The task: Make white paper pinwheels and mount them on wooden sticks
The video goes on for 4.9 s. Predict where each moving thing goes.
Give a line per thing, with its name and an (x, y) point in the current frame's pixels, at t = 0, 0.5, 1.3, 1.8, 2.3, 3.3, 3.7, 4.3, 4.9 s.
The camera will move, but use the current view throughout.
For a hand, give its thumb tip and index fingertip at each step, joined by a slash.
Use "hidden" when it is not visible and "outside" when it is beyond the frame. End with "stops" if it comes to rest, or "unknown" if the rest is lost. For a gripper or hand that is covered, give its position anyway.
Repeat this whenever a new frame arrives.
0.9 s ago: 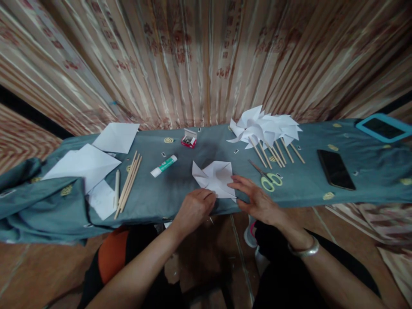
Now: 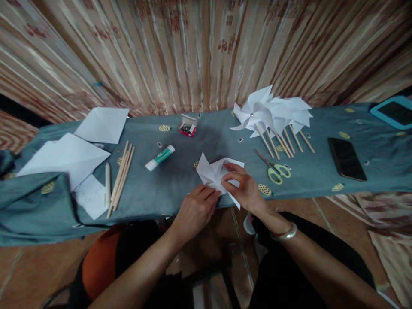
left hand: (217, 201)/(222, 195) (199, 193)/(204, 187) (218, 205)/(226, 196) (219, 205)/(224, 196) (219, 204)/(224, 197) (219, 203)/(223, 197) (218, 202)/(222, 198) (212, 193)/(217, 186) (218, 202)/(221, 200)
right hand: (223, 182)/(221, 183) (224, 182)/(222, 183) (221, 181)/(220, 182) (221, 181)/(221, 181) (222, 181)/(218, 184) (225, 187)/(214, 182) (227, 187)/(216, 180) (239, 180)/(232, 170) (253, 190)/(237, 180)

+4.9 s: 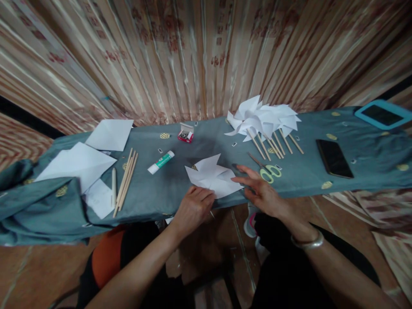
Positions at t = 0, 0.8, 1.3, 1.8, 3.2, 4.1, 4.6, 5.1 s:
left hand: (214, 200)/(217, 198) (219, 206)/(224, 197) (220, 206)/(225, 198) (220, 205)/(224, 199) (218, 201)/(222, 197) (218, 177)/(218, 179) (217, 180)/(219, 182) (218, 180)/(219, 182)
right hand: (246, 189)/(231, 180) (227, 185)/(226, 188) (224, 184)/(222, 187) (223, 184)/(223, 187) (224, 190)/(212, 185) (230, 188)/(216, 184) stops

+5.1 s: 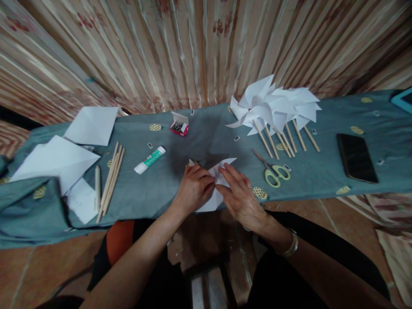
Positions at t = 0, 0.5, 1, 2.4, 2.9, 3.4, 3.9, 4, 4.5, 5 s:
white paper pinwheel: (214, 182) (215, 183) (215, 182) (214, 184) (214, 183) (214, 184) (212, 186) (211, 184) (211, 181) (207, 175)
left hand: (215, 183)/(216, 184) (215, 183)/(214, 185) (215, 183)/(214, 186) (214, 174)/(212, 171) (212, 172)/(212, 173) (212, 172)/(212, 167) (183, 181)/(184, 174) (185, 188)/(185, 179) (188, 187)/(198, 189) (191, 168)/(204, 168)
right hand: (226, 192)/(214, 189) (227, 192)/(215, 189) (228, 192)/(213, 179) (227, 193)/(214, 185) (227, 193)/(211, 183) (226, 194)/(212, 186) (224, 200)/(213, 189) (223, 197)/(214, 189) (222, 186)/(211, 184) (216, 190)/(208, 176)

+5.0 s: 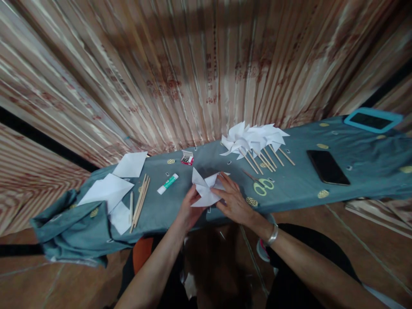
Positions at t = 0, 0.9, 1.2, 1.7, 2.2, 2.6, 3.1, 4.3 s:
white paper pinwheel: (209, 189) (194, 181) (193, 182) (192, 184) (196, 182) (198, 188) stops
left hand: (197, 184)/(206, 184) (197, 183)/(196, 181) (195, 184)/(195, 182) (195, 187)/(194, 183) (194, 184)/(194, 182) (199, 189)/(198, 187) (200, 194)/(198, 190) (197, 192)/(196, 190)
right hand: (218, 201)/(210, 190) (202, 191)/(195, 184) (202, 189)/(195, 184) (201, 191)/(195, 187) (208, 181)/(213, 170) (198, 188)/(204, 176) (197, 190)/(203, 179) (198, 190)/(199, 190)

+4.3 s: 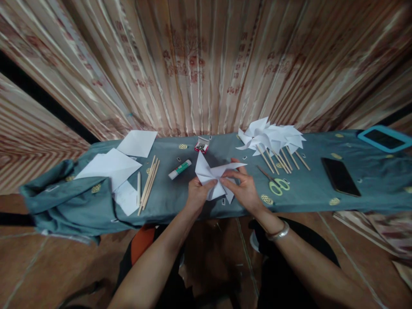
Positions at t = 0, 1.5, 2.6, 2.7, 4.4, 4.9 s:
white paper pinwheel: (218, 179) (199, 167) (160, 155) (160, 156) (173, 156) (181, 155)
left hand: (220, 181)/(216, 178) (201, 169)/(196, 167) (160, 156)/(158, 154) (160, 156)/(158, 155) (174, 157)/(170, 153) (183, 155)/(178, 151)
right hand: (220, 179)/(220, 179) (221, 175)/(219, 171) (197, 148)/(199, 148) (198, 148)/(199, 148) unknown

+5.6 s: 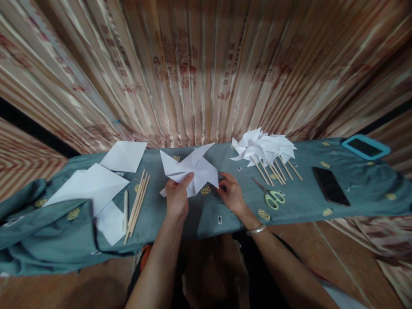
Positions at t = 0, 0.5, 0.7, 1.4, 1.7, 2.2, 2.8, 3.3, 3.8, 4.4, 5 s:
white paper pinwheel: (192, 172) (194, 173) (193, 174) (193, 178) (205, 184) (216, 193) (218, 195) stops
small metal thumbtack: (218, 189) (219, 190) (218, 190) (223, 183) (216, 197) (218, 197) (220, 198) stops
left hand: (195, 172)/(190, 169) (197, 174)/(192, 170) (196, 175)/(191, 171) (196, 181)/(191, 176) (206, 187)/(202, 183) (219, 197)/(215, 191) (221, 200)/(217, 194) (220, 201)/(217, 196) (220, 202)/(217, 197) (224, 205)/(218, 200) (221, 201)/(217, 195)
right hand: (218, 186)/(216, 189) (217, 187)/(217, 189) (216, 188)/(216, 188) (224, 184)/(224, 186) (220, 199)/(219, 200) (221, 200)/(221, 201) (222, 201)/(223, 201) (221, 203)/(223, 202) (222, 204)/(222, 204) (223, 204)/(223, 204) (223, 202)/(224, 200)

